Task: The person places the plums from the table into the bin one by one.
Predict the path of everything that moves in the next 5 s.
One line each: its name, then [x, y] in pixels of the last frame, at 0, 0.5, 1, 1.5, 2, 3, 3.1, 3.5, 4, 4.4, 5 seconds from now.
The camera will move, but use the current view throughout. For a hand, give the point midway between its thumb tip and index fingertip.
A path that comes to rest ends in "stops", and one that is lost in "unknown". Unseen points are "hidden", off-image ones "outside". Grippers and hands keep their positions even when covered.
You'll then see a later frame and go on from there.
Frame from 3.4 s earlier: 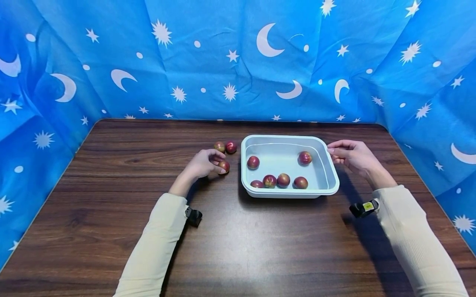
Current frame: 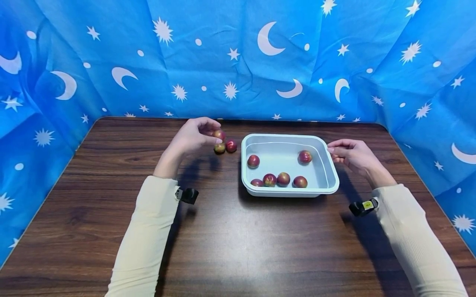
red plum: [219, 135] [228, 129] [239, 126] [252, 132] [271, 172] stops
left hand: [217, 134] [226, 125] [237, 123] [251, 129] [257, 138] [238, 135] [236, 135] [225, 139] [218, 142] stops

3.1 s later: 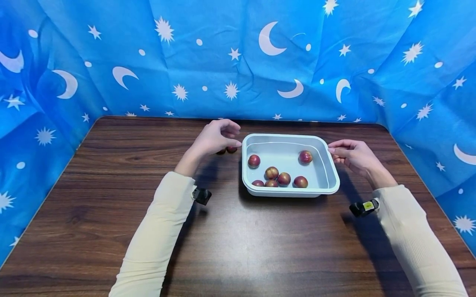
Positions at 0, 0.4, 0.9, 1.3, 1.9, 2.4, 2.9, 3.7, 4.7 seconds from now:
red-yellow plum: [221, 150] [221, 150] [221, 150] [221, 150] [220, 148] [220, 148] [217, 147] [215, 141] [223, 133]
left hand: [237, 135] [226, 139] [219, 141] [217, 141] [218, 144] [218, 144] [215, 145] [213, 139] [221, 130]

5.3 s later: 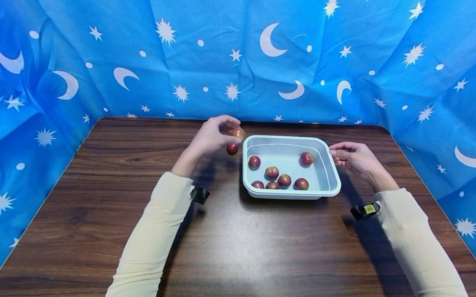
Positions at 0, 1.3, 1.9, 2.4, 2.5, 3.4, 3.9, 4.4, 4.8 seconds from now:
red-yellow plum: [238, 134] [254, 176] stops
left hand: [237, 131] [259, 140] [245, 135] [234, 138] [232, 138] [228, 141] stops

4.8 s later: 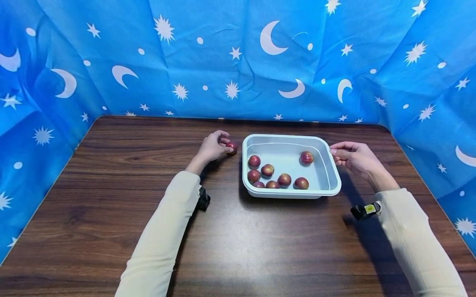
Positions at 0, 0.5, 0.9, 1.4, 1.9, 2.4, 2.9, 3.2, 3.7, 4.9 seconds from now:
dark red plum: [231, 148] [230, 149] [234, 147] [234, 149] [231, 148] [224, 142] [223, 137] [223, 133] [231, 130] [269, 160]
left hand: [228, 142] [225, 142] [229, 143] [231, 145] [229, 144] [223, 139] [220, 133] [220, 130] [227, 126] [262, 140]

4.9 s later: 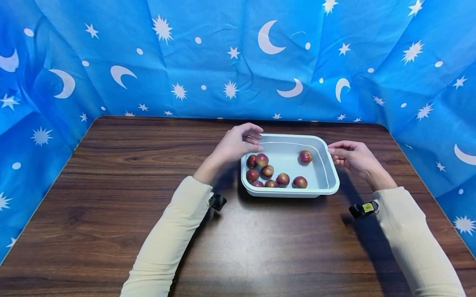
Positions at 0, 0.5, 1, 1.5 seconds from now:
left hand: [260, 140] [255, 139] [243, 138] [226, 136]

